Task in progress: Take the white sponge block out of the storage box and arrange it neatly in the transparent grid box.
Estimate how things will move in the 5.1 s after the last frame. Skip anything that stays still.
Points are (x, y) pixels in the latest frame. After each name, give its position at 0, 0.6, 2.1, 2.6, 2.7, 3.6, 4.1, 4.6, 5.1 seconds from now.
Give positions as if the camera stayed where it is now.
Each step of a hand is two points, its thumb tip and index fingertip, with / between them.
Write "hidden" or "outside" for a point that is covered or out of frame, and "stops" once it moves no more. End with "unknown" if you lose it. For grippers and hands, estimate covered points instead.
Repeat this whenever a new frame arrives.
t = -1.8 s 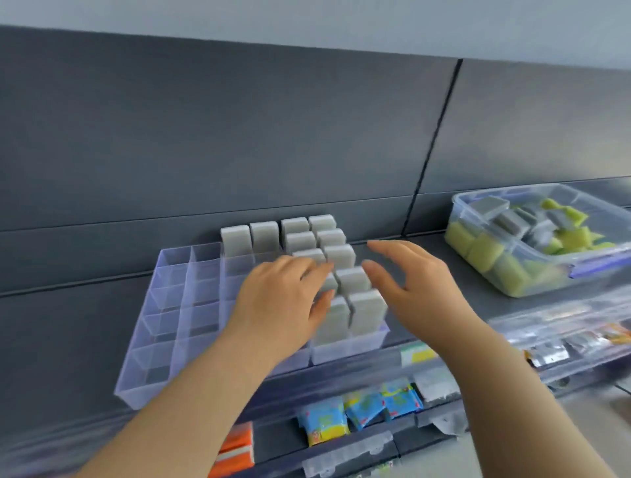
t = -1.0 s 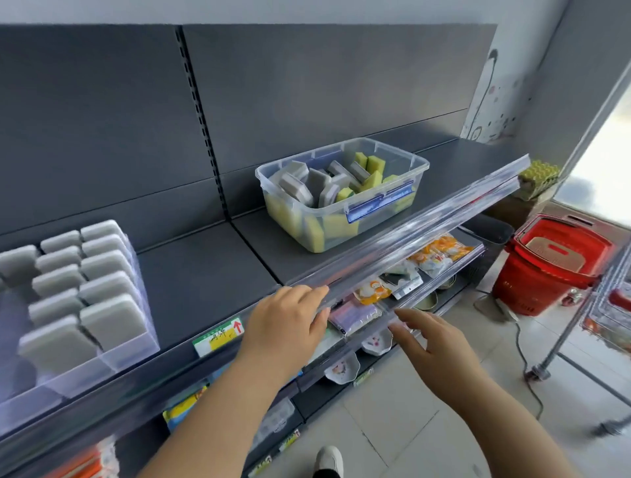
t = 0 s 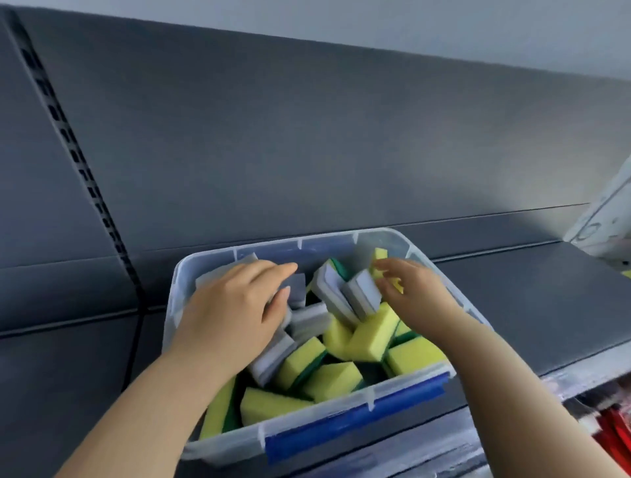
white sponge block: (363, 293) (368, 280) (381, 281) (390, 278) (399, 272) (344, 322) hidden hidden hidden
white sponge block: (332, 291) (322, 274) (290, 278) (322, 276) (326, 268) (167, 377) hidden hidden hidden
left hand: (283, 284)/(290, 268) (319, 279)/(324, 262) (306, 299)/(283, 251) (337, 262)/(337, 241) (336, 257)/(341, 233) (211, 414)/(183, 323) unknown
right hand: (380, 276)/(370, 255) (375, 280)/(364, 254) (387, 288)/(394, 259) (393, 275)/(397, 261) (400, 257)/(425, 264) (387, 296)/(358, 270) unknown

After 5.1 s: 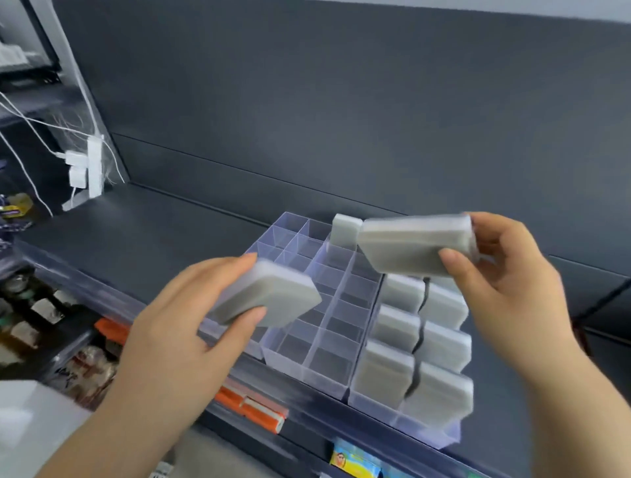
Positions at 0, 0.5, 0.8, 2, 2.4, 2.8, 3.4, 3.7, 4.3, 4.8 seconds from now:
white sponge block: (418, 244) (351, 226) (360, 221) (364, 253) stops
white sponge block: (266, 295) (235, 215) (245, 211) (261, 208) (266, 209) (322, 216) (334, 244) stops
left hand: (259, 315)/(262, 259) (231, 229)/(244, 197) (246, 223)/(256, 193) (256, 222)/(268, 194) (262, 222)/(272, 191) (324, 212)/(340, 188) (336, 242)/(355, 225) (337, 246)/(355, 229) (324, 227)/(330, 215) (266, 362)/(285, 337)
right hand: (442, 255)/(455, 226) (367, 237)/(367, 211) (370, 222)/(383, 201) (364, 243)/(370, 228) (363, 252)/(367, 236) (371, 254)/(372, 239) (365, 252)/(370, 244) (364, 253)/(370, 245) (397, 232)/(407, 215) (323, 376)/(341, 345)

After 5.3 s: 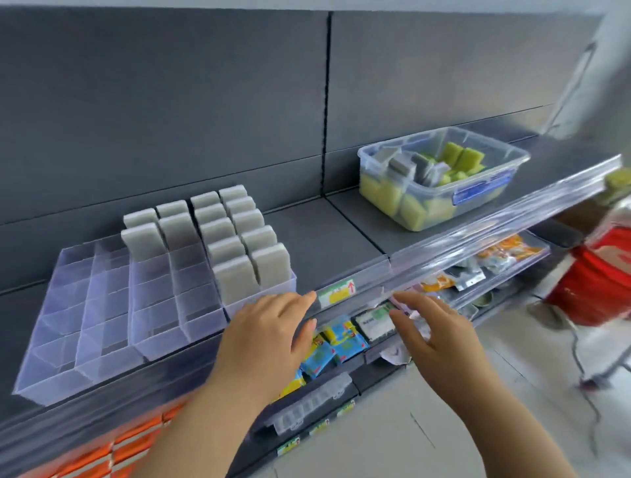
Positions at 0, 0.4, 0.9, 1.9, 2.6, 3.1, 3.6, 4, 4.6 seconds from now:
white sponge block: hidden hidden (488, 147) (432, 177) (440, 160) (458, 155) (462, 135) (461, 129) (477, 143)
white sponge block: hidden hidden (468, 145) (439, 154) (439, 138) (437, 160) (448, 143) (450, 145) (478, 131)
left hand: (311, 321)/(311, 301) (489, 273)/(484, 266) (478, 187)/(472, 175) (423, 166)/(433, 149) (439, 135)/(431, 126) (436, 157)/(427, 146) (444, 136)/(435, 123) (444, 135)/(434, 126) (471, 132)/(470, 116)
right hand: (390, 313)/(385, 291) (571, 275)/(559, 261) (551, 194)/(542, 183) (445, 166)/(429, 165) (454, 145)/(445, 146) (460, 143)/(450, 138) (474, 127)/(468, 119) (479, 128)/(473, 121) (482, 141)/(475, 129)

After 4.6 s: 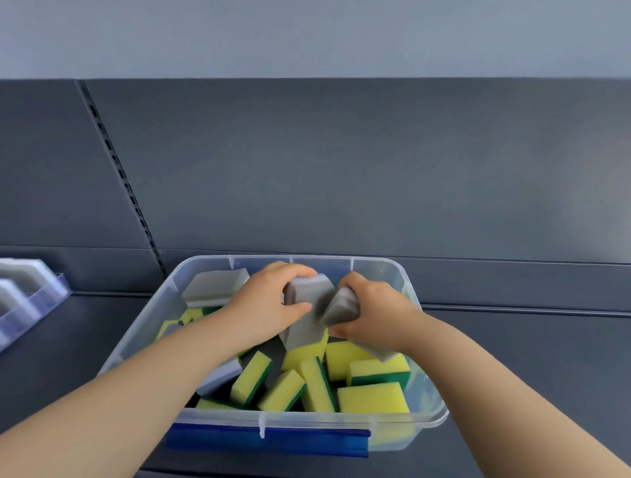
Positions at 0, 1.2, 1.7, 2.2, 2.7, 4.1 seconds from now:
white sponge block: (353, 320) outside outside outside outside outside
white sponge block: (307, 309) outside outside outside outside outside
left hand: (311, 302)/(318, 271) outside outside outside outside outside
right hand: (329, 327)/(340, 296) outside outside outside outside outside

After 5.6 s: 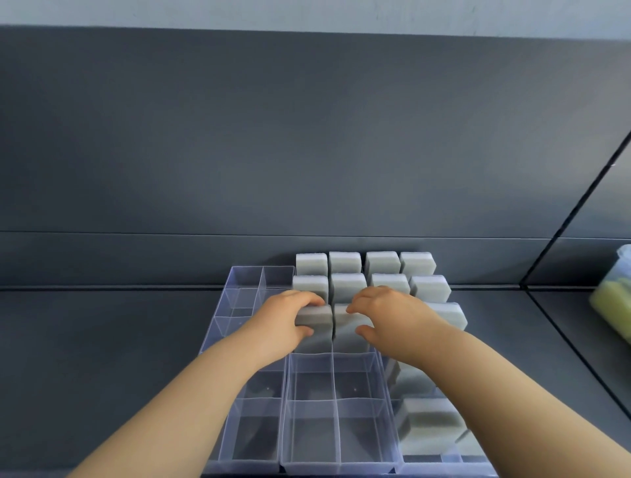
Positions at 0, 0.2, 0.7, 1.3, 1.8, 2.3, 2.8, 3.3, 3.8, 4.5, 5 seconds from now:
left hand: (311, 327)/(325, 298) (311, 325)/(325, 299) (312, 326)/(325, 301) (315, 318)/(313, 287) (314, 470)/(321, 429) outside outside outside outside outside outside
right hand: (354, 320)/(342, 301) (357, 323)/(343, 305) (357, 323)/(343, 306) (373, 313)/(361, 286) (387, 468)/(381, 421) outside unknown

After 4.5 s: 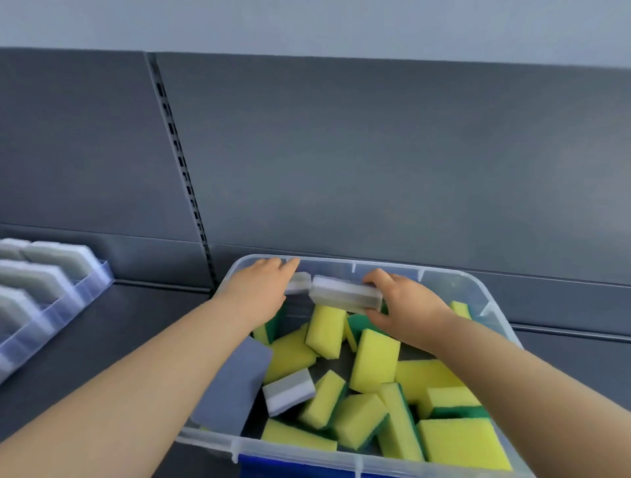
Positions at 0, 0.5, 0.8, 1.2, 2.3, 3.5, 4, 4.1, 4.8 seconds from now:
white sponge block: (345, 294) (406, 314) (407, 336) (400, 327) (421, 342) outside outside outside outside
white sponge block: (288, 283) (292, 317) (277, 320) (307, 286) (369, 324) outside outside outside outside
left hand: (283, 287)/(296, 251) (305, 328)/(302, 308) (290, 319)/(294, 283) (303, 272)/(301, 251) (381, 304)/(373, 285) outside outside outside outside
right hand: (364, 302)/(360, 275) (428, 315)/(425, 310) (429, 356)/(433, 328) (399, 325)/(414, 315) (424, 322)/(438, 307) outside outside outside outside

